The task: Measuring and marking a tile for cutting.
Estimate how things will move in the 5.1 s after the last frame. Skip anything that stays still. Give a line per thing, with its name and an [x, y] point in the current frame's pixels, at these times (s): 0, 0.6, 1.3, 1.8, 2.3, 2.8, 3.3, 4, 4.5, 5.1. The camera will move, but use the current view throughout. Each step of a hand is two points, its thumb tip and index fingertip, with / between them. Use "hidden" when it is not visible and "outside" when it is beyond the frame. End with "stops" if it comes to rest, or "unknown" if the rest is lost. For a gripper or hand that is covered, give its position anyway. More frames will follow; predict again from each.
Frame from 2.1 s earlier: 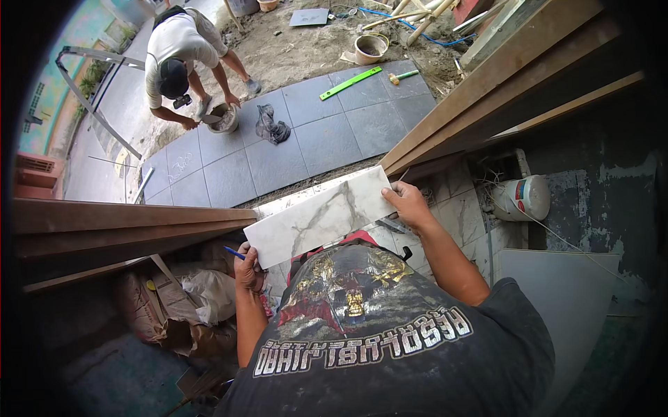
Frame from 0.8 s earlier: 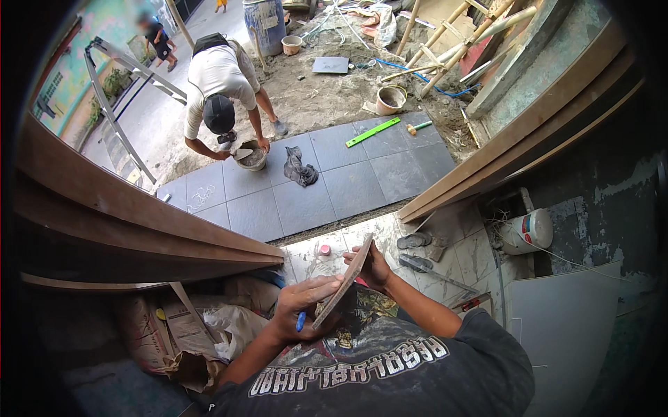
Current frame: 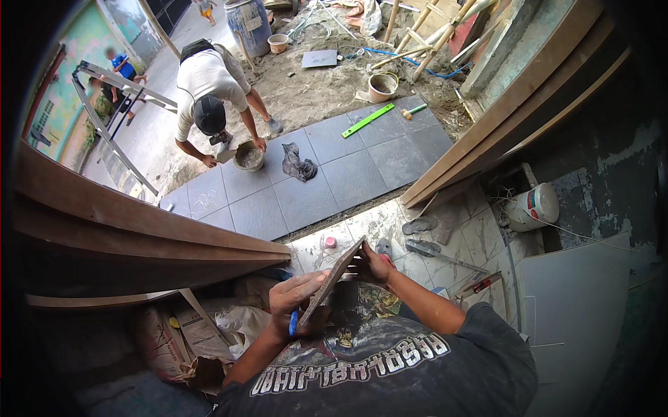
white marble-patterned tile: [333, 281] [274, 261] [264, 203] [278, 238] [281, 233] [301, 136] [313, 50] [277, 5] outside [243, 1]
blue pencil: [293, 323] [199, 304] [182, 225] [219, 262] [245, 268] [273, 153] [294, 50] outside outside outside
left hand: [329, 303]/[325, 277] [231, 263]/[219, 264] [215, 192]/[206, 178] [237, 227]/[231, 223] [259, 235]/[253, 224] [280, 126]/[273, 138] [296, 34]/[291, 49] outside outside outside
right hand: [365, 239]/[342, 252] [351, 278]/[352, 269] [384, 340]/[387, 345] [374, 329]/[377, 330] [406, 295]/[407, 293] [424, 237]/[426, 240] [453, 202]/[453, 208] [405, 84]/[407, 90] [376, 57]/[378, 60] [342, 34]/[346, 37]

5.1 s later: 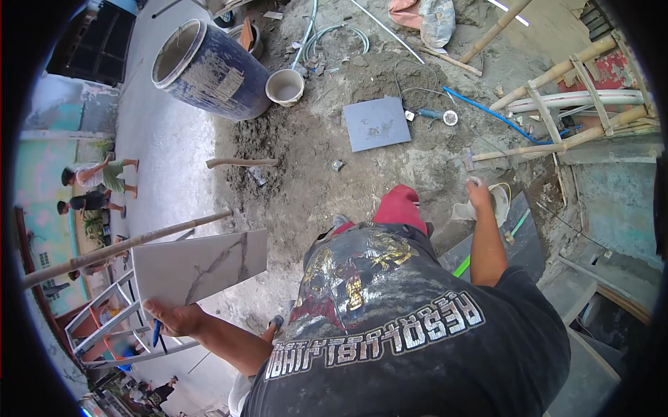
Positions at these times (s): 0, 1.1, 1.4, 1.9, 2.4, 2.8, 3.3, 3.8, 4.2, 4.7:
white marble-patterned tile: [200, 267] [306, 2] outside [333, 26] [340, 68] [349, 85] [365, 96] [376, 115] [382, 119] [381, 119]
blue pencil: [157, 333] outside outside outside [346, 24] [372, 49] [396, 73] [407, 100] [411, 107] [407, 111]
left hand: [143, 305]/[150, 292] outside outside outside/[341, 5] [360, 33]/[357, 41] [380, 61]/[378, 64] [399, 80]/[396, 82] [403, 105]/[406, 106] [407, 112]/[408, 110] [403, 114]/[405, 112]
right hand: [466, 180]/[469, 180] [406, 188]/[405, 192] [337, 174]/[336, 178] [326, 144]/[326, 149] [321, 122]/[319, 118] [317, 119]/[316, 118] [333, 118]/[332, 117] [348, 130]/[347, 129] [353, 135]/[352, 135] [349, 135]/[348, 135]

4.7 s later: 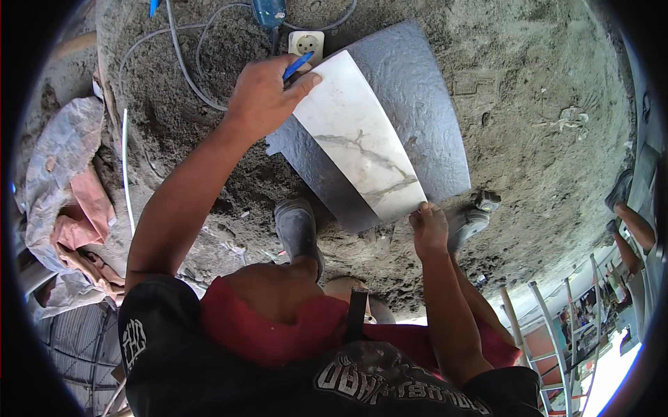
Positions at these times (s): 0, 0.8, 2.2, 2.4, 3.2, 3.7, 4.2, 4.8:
white marble-patterned tile: [358, 138] [356, 140] [355, 127] [356, 127] [355, 149] [372, 157] [365, 150] [344, 137]
blue pencil: [296, 66] [318, 73] [317, 58] [313, 60] [297, 88] [291, 87] [314, 85] [337, 107]
tape measure with yellow blade: [487, 200] [487, 200] [487, 200] [487, 200] [487, 200] [488, 206] [508, 203] [456, 159]
left hand: [317, 77]/[301, 68] [317, 82]/[306, 73] [318, 64]/[311, 51] [318, 67]/[310, 54] [306, 97]/[295, 85] [305, 93]/[300, 76] [326, 89]/[317, 78] [343, 112]/[334, 108]
right hand: [425, 204]/[422, 204] [418, 203]/[417, 204] [410, 201]/[408, 202] [411, 202]/[408, 200] [410, 204]/[407, 206] [477, 214]/[498, 210] [499, 195]/[516, 196] [492, 149]/[449, 127]

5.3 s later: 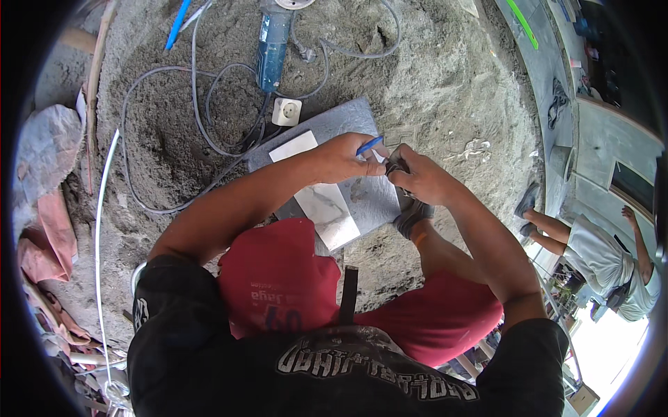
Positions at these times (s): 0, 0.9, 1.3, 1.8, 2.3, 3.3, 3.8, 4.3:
blue pencil: [368, 146] [309, 133] [329, 115] [331, 103] [341, 102] [329, 100] stops
tape measure with yellow blade: [398, 167] [411, 116] [403, 107] [399, 102] [397, 99] stops
left hand: [382, 171]/[383, 157] [325, 134]/[322, 135] [345, 117]/[340, 122] [341, 112]/[329, 113] [343, 115]/[332, 107] [335, 113]/[326, 104] stops
right hand: [393, 177]/[400, 165] [399, 120]/[394, 119] [380, 109]/[384, 111] [371, 102]/[375, 102] [371, 99]/[374, 98] [366, 94]/[370, 96] stops

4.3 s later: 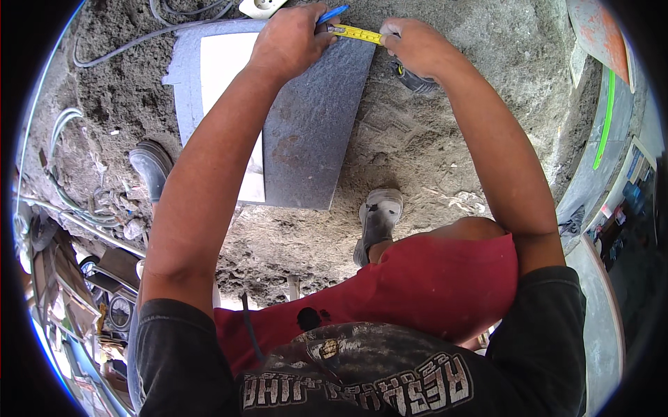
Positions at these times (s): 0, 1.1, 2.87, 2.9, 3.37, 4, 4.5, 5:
blue pencil: [332, 15] [333, 14] [303, 10] stops
left hand: [333, 37]/[328, 21] [329, 38]/[325, 21] [311, 21]/[301, 20] [313, 20]/[303, 18] [319, 20]/[310, 18] stops

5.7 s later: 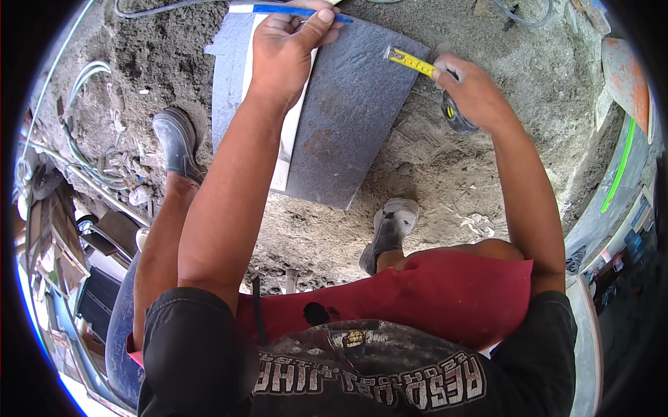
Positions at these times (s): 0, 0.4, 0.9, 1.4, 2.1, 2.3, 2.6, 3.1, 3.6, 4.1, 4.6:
blue pencil: [292, 11] [231, 69] [220, 143] [268, 191] [298, 193] [299, 190] [305, 188] [311, 181] stops
tape measure with yellow blade: [457, 113] [441, 169] [417, 200] [389, 214] [379, 225] [375, 222] [372, 224] [369, 222] [375, 224] [374, 219] [374, 218]
left hand: [327, 10]/[329, 9] [250, 63]/[266, 66] [243, 144]/[256, 149] [284, 189]/[288, 196] [308, 203]/[313, 201] [308, 200]/[310, 196] [313, 199]/[312, 195] [324, 196]/[316, 191] stops
right hand: [437, 74]/[442, 80] [418, 140]/[420, 144] [395, 177]/[396, 175] [368, 195]/[372, 193] [358, 207]/[362, 202] [355, 203]/[359, 198] [355, 203]/[358, 199] [355, 202]/[359, 197] [355, 209]/[358, 203] [357, 201]/[360, 201] [356, 199]/[359, 198]

